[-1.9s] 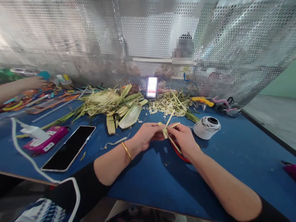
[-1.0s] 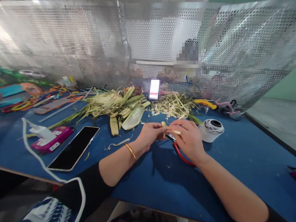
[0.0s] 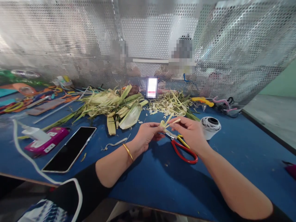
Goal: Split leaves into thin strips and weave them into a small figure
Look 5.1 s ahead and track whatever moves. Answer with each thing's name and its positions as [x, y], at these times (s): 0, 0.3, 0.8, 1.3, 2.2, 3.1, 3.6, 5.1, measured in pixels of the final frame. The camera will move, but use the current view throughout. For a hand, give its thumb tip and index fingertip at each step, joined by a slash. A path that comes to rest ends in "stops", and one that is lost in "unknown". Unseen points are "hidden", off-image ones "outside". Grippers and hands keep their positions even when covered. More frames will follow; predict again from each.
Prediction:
small woven leaf-strip figure: [164, 126] [165, 127] [167, 130] [169, 134] [173, 137] [167, 132] [167, 132] [162, 127]
left hand: [165, 128]/[165, 127] [166, 130]/[166, 129] [167, 130]/[168, 131] [170, 135]/[171, 137] [172, 141]/[175, 143] [170, 131]/[168, 134] [174, 135]/[171, 137] [169, 125]/[165, 129]
right hand: [171, 124]/[170, 127] [172, 122]/[173, 126] [169, 131]/[172, 137] [172, 131]/[169, 128] [172, 122]/[176, 129] [170, 124]/[175, 129] [171, 124]/[173, 129] [164, 137]/[161, 138]

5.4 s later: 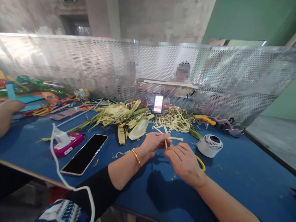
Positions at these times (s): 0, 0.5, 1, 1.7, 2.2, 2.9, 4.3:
small woven leaf-strip figure: [166, 138] [167, 137] [170, 139] [173, 145] [175, 147] [177, 155] [167, 134]
left hand: [170, 134]/[168, 139] [172, 136]/[169, 139] [175, 139]/[171, 141] [180, 140]/[173, 147] [183, 148]/[175, 154] [184, 155]/[177, 161] [172, 136]/[172, 136]
right hand: [169, 152]/[165, 155] [168, 153]/[164, 157] [173, 141]/[175, 148] [176, 137]/[177, 143] [175, 138]/[180, 146] [171, 144]/[174, 149] [180, 136]/[181, 139]

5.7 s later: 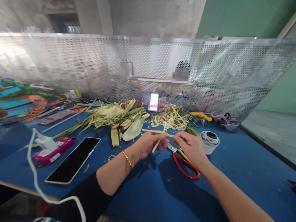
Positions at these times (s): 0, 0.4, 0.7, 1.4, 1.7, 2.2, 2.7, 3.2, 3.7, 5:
small woven leaf-strip figure: [164, 134] [164, 136] [168, 143] [171, 151] [171, 153] [171, 149] [169, 145] [167, 142] [170, 133] [171, 154]
left hand: [167, 133]/[167, 136] [166, 136]/[167, 139] [171, 136]/[173, 146] [176, 150]/[174, 156] [178, 160]/[177, 165] [175, 147]/[174, 154] [173, 138]/[173, 151] [172, 141]/[171, 144] [168, 143]/[171, 131] [173, 153]/[176, 161]
right hand: [175, 136]/[176, 144] [168, 142]/[174, 152] [175, 133]/[173, 138] [177, 132]/[178, 129] [166, 145]/[168, 150] [176, 132]/[178, 129] [177, 130]/[175, 137] [175, 138]/[179, 145] [171, 139]/[171, 148] [175, 136]/[176, 140]

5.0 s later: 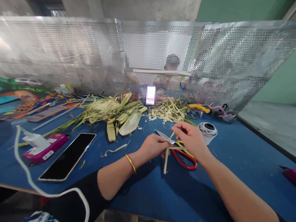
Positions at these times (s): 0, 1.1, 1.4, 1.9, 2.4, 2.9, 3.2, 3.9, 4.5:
small woven leaf-strip figure: [168, 147] [163, 134] [163, 133] [163, 133] [164, 135] [162, 132] stops
left hand: [170, 145]/[173, 153] [165, 132]/[167, 136] [168, 132]/[167, 136] [167, 134]/[167, 134] [167, 136]/[167, 136] [162, 134]/[164, 134] [165, 133]/[164, 136] [167, 131]/[165, 135] [167, 132]/[164, 135]
right hand: [172, 128]/[173, 133] [166, 136]/[165, 139] [164, 138]/[161, 140] [165, 137]/[163, 140] [166, 132]/[170, 140] [166, 134]/[168, 135] [166, 137]/[165, 139] [167, 132]/[167, 133] [168, 133]/[166, 132]

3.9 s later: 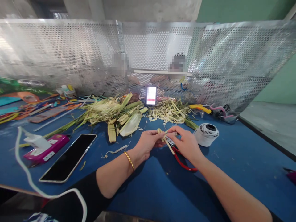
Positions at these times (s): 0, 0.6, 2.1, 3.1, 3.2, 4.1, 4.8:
left hand: [168, 132]/[166, 136] [169, 133]/[165, 136] [167, 134]/[166, 136] [165, 133]/[165, 133] [167, 134]/[166, 135] [170, 137]/[170, 140] [173, 139]/[171, 144]

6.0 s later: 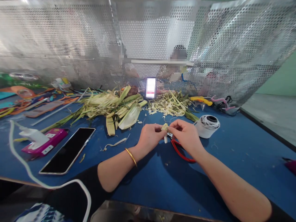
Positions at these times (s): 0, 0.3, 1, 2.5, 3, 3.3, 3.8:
small woven leaf-strip figure: [165, 129] [167, 131] [172, 139] [161, 127] [160, 127] [159, 127] [160, 124]
left hand: [167, 131]/[166, 136] [167, 134]/[167, 139] [179, 145]/[174, 148] [169, 129]/[165, 134] [169, 126]/[163, 133] [166, 121]/[163, 129] [165, 124]/[164, 127]
right hand: [168, 128]/[170, 131] [170, 127]/[168, 124] [168, 126]/[170, 132] [161, 138]/[161, 140] [161, 136]/[162, 138] [163, 137]/[164, 142] [168, 126]/[168, 124]

